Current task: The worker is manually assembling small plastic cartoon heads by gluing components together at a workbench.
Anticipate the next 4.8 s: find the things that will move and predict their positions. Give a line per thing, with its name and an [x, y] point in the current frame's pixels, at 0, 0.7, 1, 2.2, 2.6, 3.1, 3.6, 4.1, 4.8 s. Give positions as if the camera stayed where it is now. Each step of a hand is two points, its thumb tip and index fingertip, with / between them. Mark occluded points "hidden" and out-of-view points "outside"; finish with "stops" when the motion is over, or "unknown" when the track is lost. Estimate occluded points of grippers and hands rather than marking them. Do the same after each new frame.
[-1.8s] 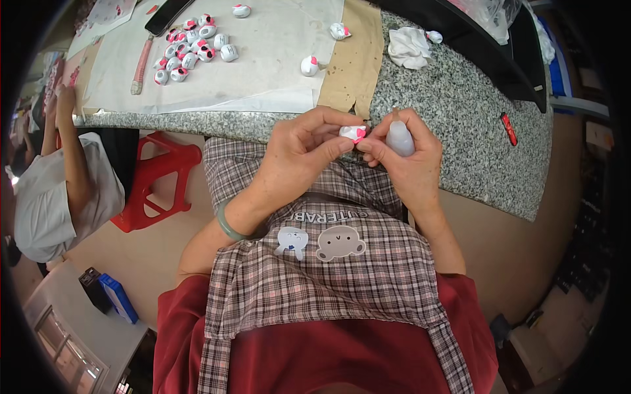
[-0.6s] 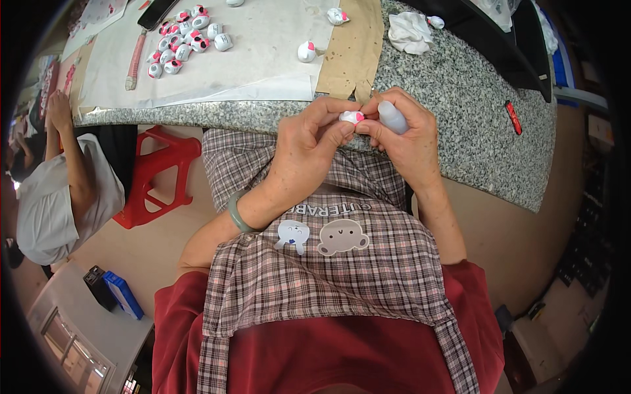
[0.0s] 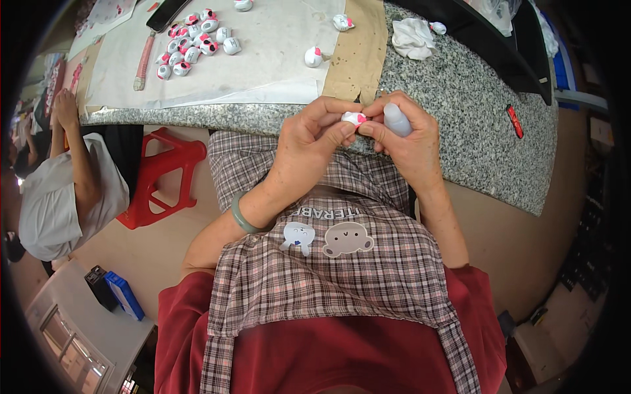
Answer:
white cartoon cat head with pink bow: [353, 119] [347, 115] [344, 112] [344, 118] [352, 115] [354, 119] [343, 107] [335, 100] [334, 102]
translucent glue bottle: [396, 119] [424, 113] [429, 112] [422, 56] [437, 111] [401, 111] [416, 138] [441, 133] [430, 102]
crumpled white tissue: [412, 38] [412, 38] [412, 38] [410, 41] [394, 96] [363, 100] [369, 103] [404, 82] [420, 80]
left hand: [353, 123]/[357, 109] [328, 113]/[354, 100] [325, 109]/[347, 96] [331, 119]/[350, 100] [338, 117]/[355, 101] [355, 128]/[359, 111] [341, 110]/[353, 91] [325, 105]/[336, 84] [327, 112]/[335, 91]
right hand: [361, 124]/[369, 116] [392, 110]/[391, 98] [402, 107]/[400, 98] [418, 54]/[424, 39] [397, 101]/[403, 98] [366, 112]/[379, 110] [373, 120]/[396, 116] [411, 103]/[425, 94] [415, 89]/[418, 78]

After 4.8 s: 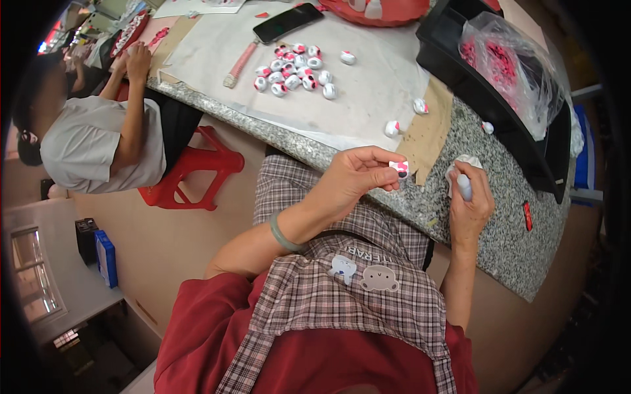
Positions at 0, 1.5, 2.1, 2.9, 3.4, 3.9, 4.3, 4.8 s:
translucent glue bottle: [464, 186] [503, 193] [507, 202] [503, 199] [505, 200] [505, 202] [484, 194] [480, 190]
crumpled white tissue: [461, 167] [487, 167] stops
bunch of tiny pink sunglasses: hidden outside outside outside outside outside [396, 100] [387, 92]
left hand: [392, 175]/[400, 160] [345, 81]/[355, 62] outside outside outside outside [401, 84]/[408, 91] [391, 71]/[394, 77]
right hand: [456, 173]/[461, 165] [497, 178]/[505, 171] [504, 188]/[508, 182] [500, 184]/[503, 180] [503, 191]/[505, 182] [501, 187]/[504, 183] [486, 175]/[490, 168] [477, 177]/[480, 168]

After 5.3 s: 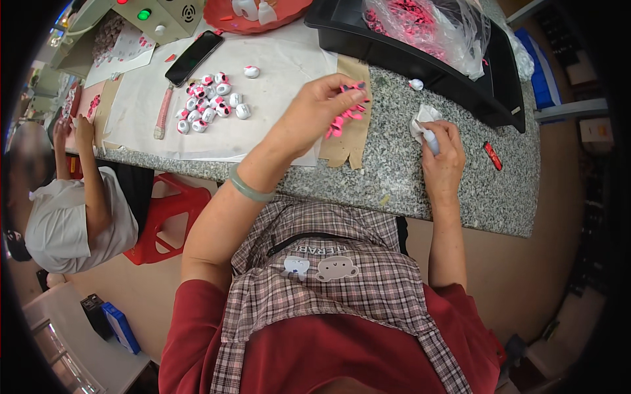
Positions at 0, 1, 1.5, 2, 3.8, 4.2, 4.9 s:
white cartoon cat head with pink bow: [312, 122] [312, 122] [318, 126] [331, 160] stops
translucent glue bottle: [431, 141] [446, 158] [422, 157] [417, 161] [407, 172] [406, 171] [400, 172]
bunch of tiny pink sunglasses: [346, 113] [388, 133] stops
left hand: [359, 94]/[361, 95] [293, 108]/[301, 93] [316, 136]/[321, 115] [320, 162]/[332, 140] [326, 171]/[334, 150] unknown
right hand: [429, 138]/[429, 126] [430, 147]/[430, 138] [413, 154]/[416, 139] [409, 164]/[419, 140] [409, 174]/[421, 141] [406, 176]/[419, 143] [398, 176]/[409, 142]

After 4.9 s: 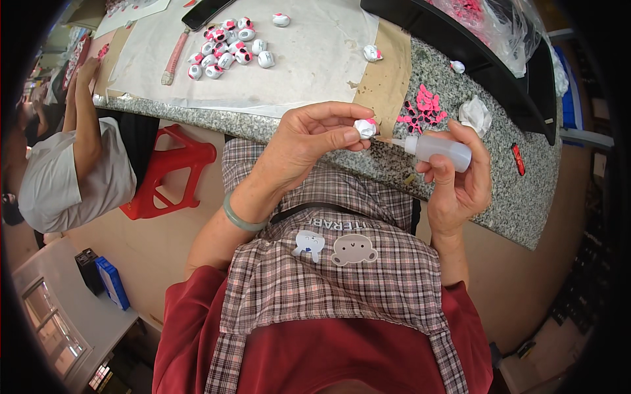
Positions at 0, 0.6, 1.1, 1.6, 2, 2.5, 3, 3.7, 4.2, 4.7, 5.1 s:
white cartoon cat head with pink bow: [365, 128] [364, 131] [363, 130] [360, 128] [364, 131] [364, 132] [364, 132] [357, 127] [355, 127] [351, 127] [347, 125]
translucent glue bottle: [439, 151] [451, 152] [450, 151] [446, 153] [447, 154] [445, 153] [445, 152] [465, 136] [451, 142] [430, 132] [462, 135]
right hand: [437, 155]/[453, 121] [454, 155]/[468, 123] [453, 155]/[466, 123] [446, 157]/[462, 123] [448, 154]/[462, 123] [445, 152]/[459, 123] [445, 151]/[460, 123] [454, 132]/[469, 115] [435, 135]/[439, 124] [417, 128]/[426, 119] [438, 128]/[444, 121]

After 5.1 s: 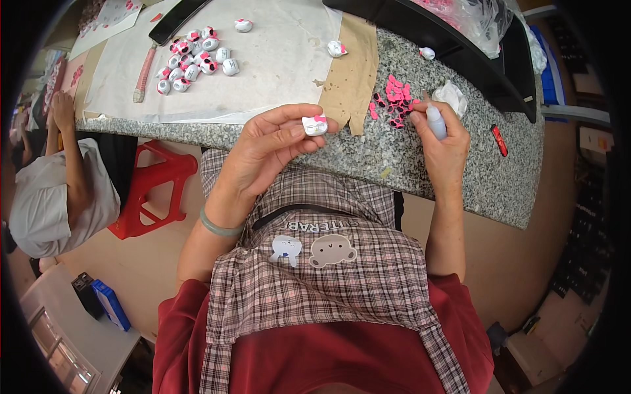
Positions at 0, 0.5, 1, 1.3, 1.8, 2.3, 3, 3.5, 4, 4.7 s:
white cartoon cat head with pink bow: [314, 125] [316, 125] [338, 138] [348, 146] [350, 153] [347, 150] [341, 147] [330, 143] [334, 148] [338, 139]
translucent glue bottle: [436, 122] [414, 134] [428, 142] [408, 153] [395, 153] [386, 154] [377, 152] [373, 142] [371, 145] [389, 146]
tiny pink sunglasses with black lenses: [396, 122] [394, 122] [394, 134] [364, 155] [352, 161] [352, 157] [346, 151] [333, 151] [336, 155] [343, 147]
left hand: [300, 125]/[318, 108] [302, 125]/[319, 108] [326, 139]/[341, 118] [337, 148]/[349, 130] [340, 156]/[352, 140] [346, 157]/[352, 140] [342, 152]/[345, 139] [325, 148]/[331, 135] [330, 152]/[339, 136] [332, 142]/[338, 121]
right hand: [410, 118]/[416, 109] [403, 131]/[410, 122] [400, 140]/[403, 135] [376, 157]/[381, 145] [365, 160]/[374, 142] [357, 155]/[372, 140] [348, 153]/[358, 143] [343, 146]/[351, 136] [342, 150]/[347, 141] [363, 137]/[364, 131]

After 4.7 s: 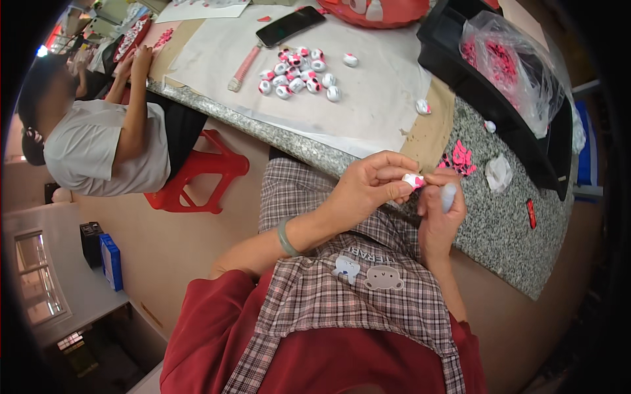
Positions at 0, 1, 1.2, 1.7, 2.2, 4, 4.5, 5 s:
white cartoon cat head with pink bow: [413, 181] [346, 70] stops
white cartoon cat head with pink bow: [423, 107] [427, 105] [421, 105] [427, 138] [407, 168] hidden hidden [407, 173]
translucent glue bottle: [448, 197] [462, 200] [459, 198] [462, 199] [475, 188] [471, 201] stops
tiny pink sunglasses with black lenses: [416, 189] [346, 71] stops
left hand: [406, 182]/[413, 167] [416, 101]/[421, 92] [417, 108]/[423, 99] [430, 143]/[431, 132] [395, 168]/[409, 153] unknown
right hand: [430, 185]/[431, 180] [445, 189]/[444, 186] [442, 187]/[442, 184] [467, 191]/[467, 176] [478, 187]/[482, 168] [471, 204]/[488, 176] unknown

